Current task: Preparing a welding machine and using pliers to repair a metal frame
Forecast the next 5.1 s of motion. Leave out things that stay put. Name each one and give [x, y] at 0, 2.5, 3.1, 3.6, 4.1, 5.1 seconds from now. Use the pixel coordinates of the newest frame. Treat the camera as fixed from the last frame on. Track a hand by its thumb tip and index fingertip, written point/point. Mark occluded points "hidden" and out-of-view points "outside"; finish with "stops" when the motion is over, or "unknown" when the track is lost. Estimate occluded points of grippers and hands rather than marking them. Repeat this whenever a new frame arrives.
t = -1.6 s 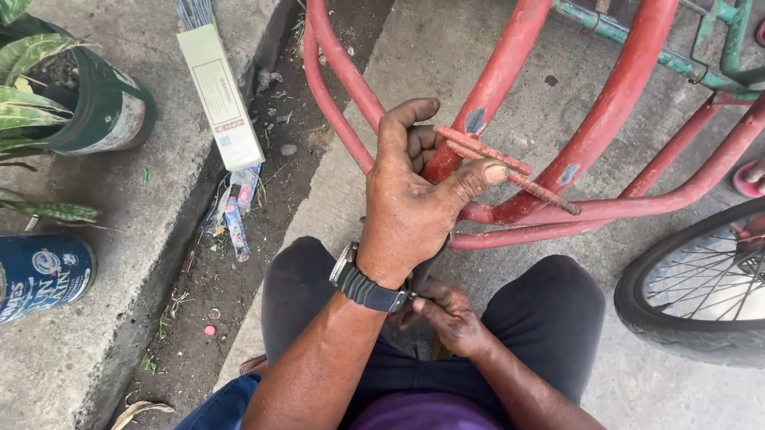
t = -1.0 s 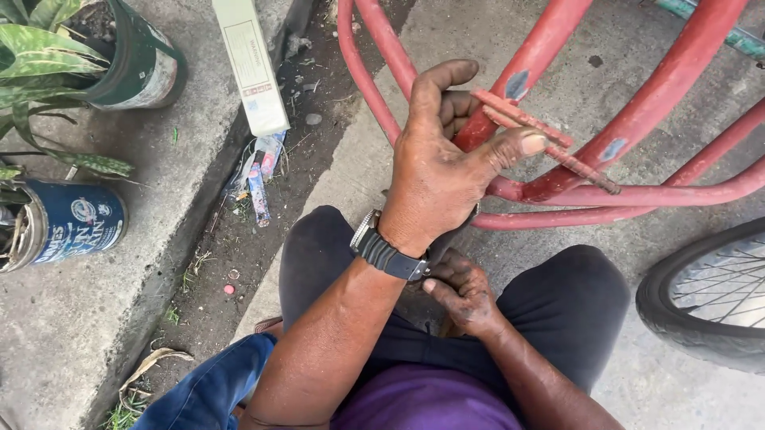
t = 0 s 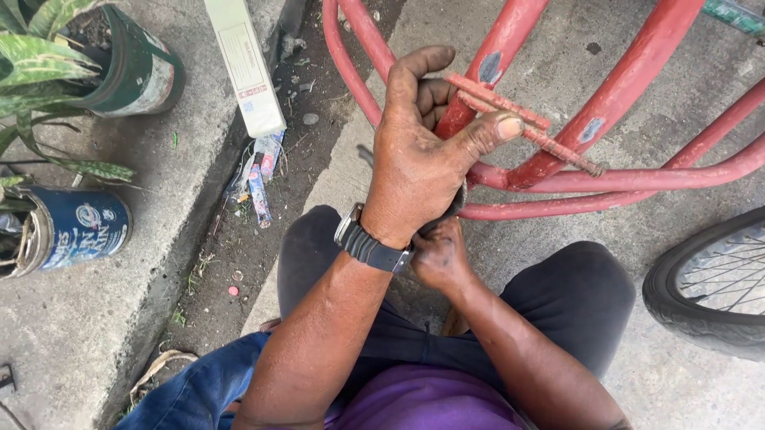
metal locking pliers: [447, 213] [659, 166] [636, 89] [583, 50] [646, 46] outside
bent red metal rod: [521, 122] [487, 112] [498, 41] [446, 6] [453, 14] outside
left hand: [506, 134]/[447, 56] [492, 133]/[437, 52] [514, 65]/outside [466, 27]/outside [464, 31]/outside [465, 9]/outside
right hand: [407, 251]/[408, 250] [698, 170]/[661, 127] [715, 82]/[682, 41] [668, 38]/outside [747, 26]/outside outside

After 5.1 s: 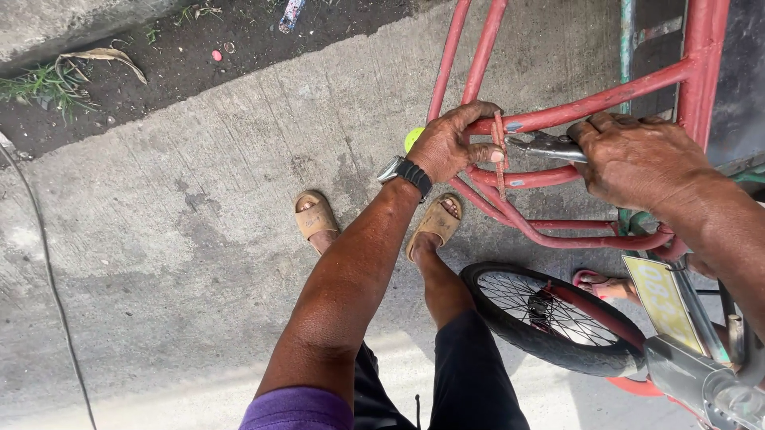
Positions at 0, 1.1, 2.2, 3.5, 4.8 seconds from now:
metal locking pliers: [552, 148] [521, 207] [512, 191] [508, 192] [502, 194]
bent red metal rod: [500, 146] [493, 144] [485, 137] [485, 142] [476, 135]
left hand: [499, 160]/[497, 113] [496, 153]/[495, 113] [490, 152]/[492, 160] [492, 166]/[483, 156] [479, 147]/[487, 142]
right hand: [592, 167]/[595, 141] [526, 225]/[533, 188] [521, 210]/[534, 186] [518, 211]/[530, 182] [516, 215]/[522, 185]

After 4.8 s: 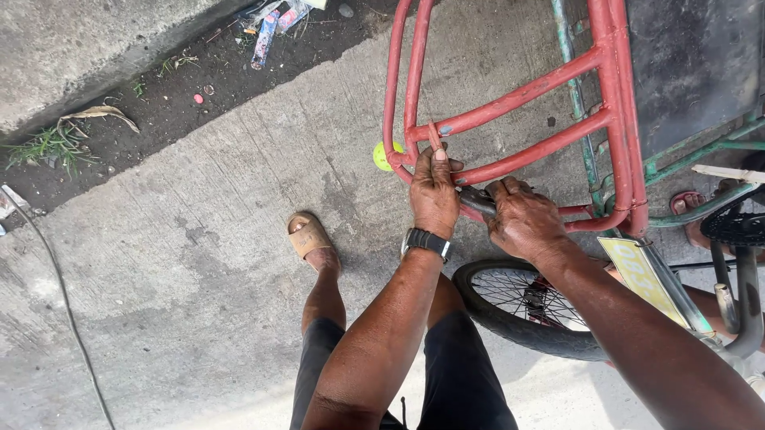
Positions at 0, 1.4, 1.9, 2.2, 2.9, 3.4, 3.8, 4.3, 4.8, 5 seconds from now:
metal locking pliers: [478, 201] [476, 210] [473, 205] [473, 204] [470, 205] [543, 260] [563, 242] [532, 202] [544, 131] [532, 107]
bent red metal rod: [436, 143] [446, 146] [440, 137] [441, 135] [438, 139] [449, 152] [454, 148] [469, 144] [474, 124] [479, 107]
left hand: [439, 154]/[449, 150] [453, 157]/[456, 157] [446, 150]/[442, 149] [447, 147]/[444, 147] [446, 150]/[443, 151] [451, 151]/[452, 151] [454, 150]/[461, 157] [466, 147]/[474, 153] [471, 129]/[482, 137] [477, 115]/[489, 125]
right hand: [492, 221]/[497, 190] [470, 232]/[475, 213] [495, 266]/[473, 264] [484, 270]/[480, 268] [460, 256]/[485, 229] [552, 280]/[546, 255] [616, 228]/[535, 212] [538, 219]/[505, 193] [538, 141]/[545, 129] [522, 117]/[535, 107]

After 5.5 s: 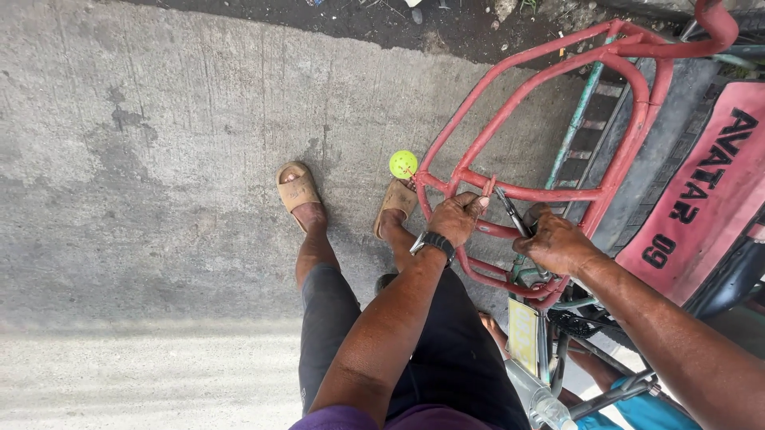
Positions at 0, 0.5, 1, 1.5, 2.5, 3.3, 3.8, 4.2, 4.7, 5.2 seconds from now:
metal locking pliers: [519, 222] [515, 219] [511, 226] [515, 220] [509, 208] [507, 207] [513, 226] [529, 247] [495, 261] [488, 250]
right hand: [515, 240]/[529, 219] [516, 246]/[528, 237] [518, 251]/[525, 241] [523, 243]/[528, 237] [508, 233]/[518, 225] [505, 226]/[518, 224] [522, 252]/[536, 247] [551, 276]/[562, 276] [495, 288]/[502, 284] [487, 274]/[493, 271]

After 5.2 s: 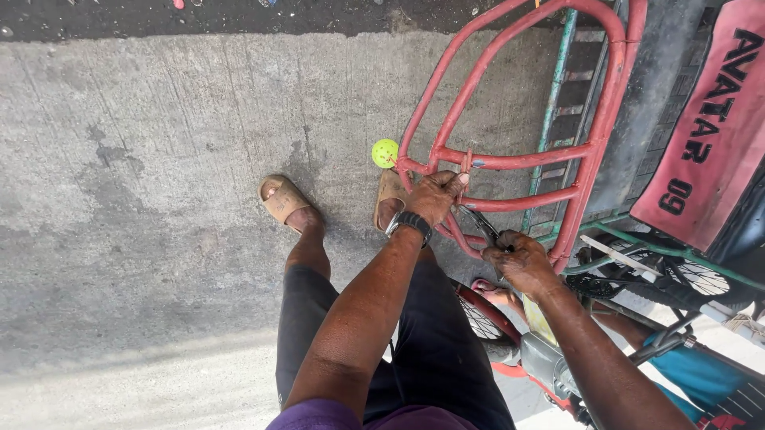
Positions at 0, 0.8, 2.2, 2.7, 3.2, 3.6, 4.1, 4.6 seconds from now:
metal locking pliers: [486, 228] [542, 232] [479, 226] [469, 239] [499, 250] [570, 277] [515, 235] [506, 234]
bent red metal rod: [464, 174] [469, 179] [466, 179] [466, 191] [480, 199] [475, 205] [464, 200] [467, 197]
left hand: [466, 178]/[464, 189] [468, 182]/[465, 191] [468, 186]/[465, 196] [466, 204]/[461, 212] [477, 212]/[472, 222] [475, 210]/[468, 222] [464, 205]/[458, 215] [463, 204]/[459, 215]
right hand: [488, 253]/[495, 249] [559, 270]/[563, 258] [492, 252]/[491, 255] [456, 266]/[500, 240] [497, 268]/[541, 230] [554, 305]/[652, 301] [509, 251]/[577, 226] [496, 251]/[562, 222]

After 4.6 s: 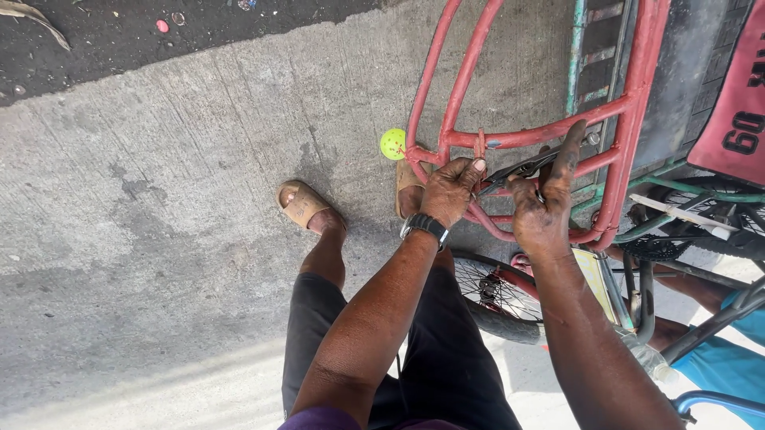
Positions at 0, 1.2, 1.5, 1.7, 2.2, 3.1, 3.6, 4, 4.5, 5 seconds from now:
metal locking pliers: [524, 170] [518, 154] [526, 157] [526, 165] [528, 163] [529, 151] [518, 163] [511, 162] [512, 158] [518, 154]
left hand: [480, 163]/[482, 176] [485, 160]/[487, 175] [487, 161]/[489, 175] [487, 161]/[488, 174] [485, 160]/[486, 173] [557, 99]/[575, 95] [570, 109]/[564, 102] [576, 107]/[554, 95] [569, 110]/[572, 91] [566, 109]/[577, 95]
right hand: [526, 194]/[577, 125] [495, 155]/[553, 122] [518, 149]/[576, 121] [500, 164]/[593, 139] [513, 156]/[575, 126] [508, 131]/[534, 111] [496, 140]/[536, 123] [483, 149]/[533, 120] [489, 141]/[537, 119] [490, 139]/[537, 115]

